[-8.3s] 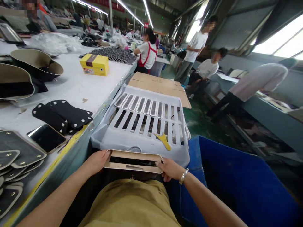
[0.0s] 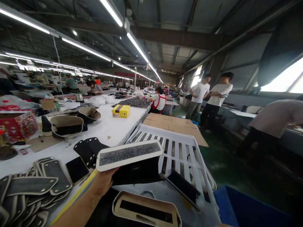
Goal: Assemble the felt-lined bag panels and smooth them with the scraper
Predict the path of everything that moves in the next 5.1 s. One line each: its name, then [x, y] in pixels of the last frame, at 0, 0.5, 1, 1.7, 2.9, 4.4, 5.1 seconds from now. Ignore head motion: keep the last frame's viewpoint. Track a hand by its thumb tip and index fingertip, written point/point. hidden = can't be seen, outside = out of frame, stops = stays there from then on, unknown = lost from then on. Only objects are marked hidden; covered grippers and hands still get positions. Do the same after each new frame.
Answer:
black bag body with beige lining: [147, 212] [147, 212] [147, 212] [147, 212] [147, 218] [142, 224] [142, 225]
felt-lined panel with black divider: [132, 161] [131, 166] [138, 168] [139, 169] [175, 163] [152, 195] [150, 207]
left hand: [121, 170]/[116, 162] [116, 172]/[114, 162] [116, 176]/[115, 164] [126, 177]/[128, 168] [116, 194]/[114, 188] [127, 199]/[129, 194] [112, 189]/[114, 193]

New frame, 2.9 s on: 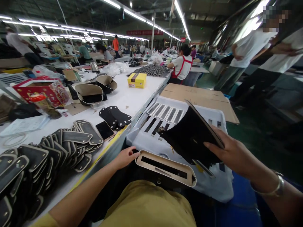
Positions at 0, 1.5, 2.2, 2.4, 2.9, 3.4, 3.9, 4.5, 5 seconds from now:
black bag body with beige lining: [165, 172] [160, 175] [161, 176] [161, 176] [159, 174] [158, 174] [159, 176] [161, 176] [161, 179]
felt-lined panel with black divider: [194, 136] [164, 157] [157, 163] [157, 165] [155, 162] [156, 162] [156, 163] [158, 163] [160, 166]
left hand: [138, 152]/[136, 148] [148, 157]/[149, 154] [135, 148]/[136, 151] [138, 160]/[140, 150] [141, 155]/[142, 152] [142, 157]/[142, 158] [138, 165]/[140, 157] [137, 165]/[138, 168] [154, 182]/[160, 175]
right hand: [204, 140]/[206, 124] [184, 168]/[175, 150] [173, 168]/[162, 156] [175, 172]/[162, 159] [174, 170]/[162, 158] [170, 168]/[161, 156] [175, 177]/[165, 167] [173, 177]/[163, 167] [178, 172]/[172, 157]

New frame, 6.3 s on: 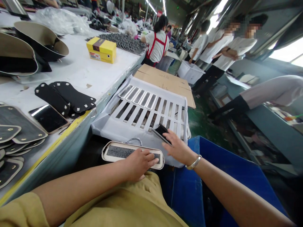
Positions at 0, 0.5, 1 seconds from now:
right hand: [163, 143]/[162, 137] [160, 162]/[163, 163] [163, 160]/[161, 164]

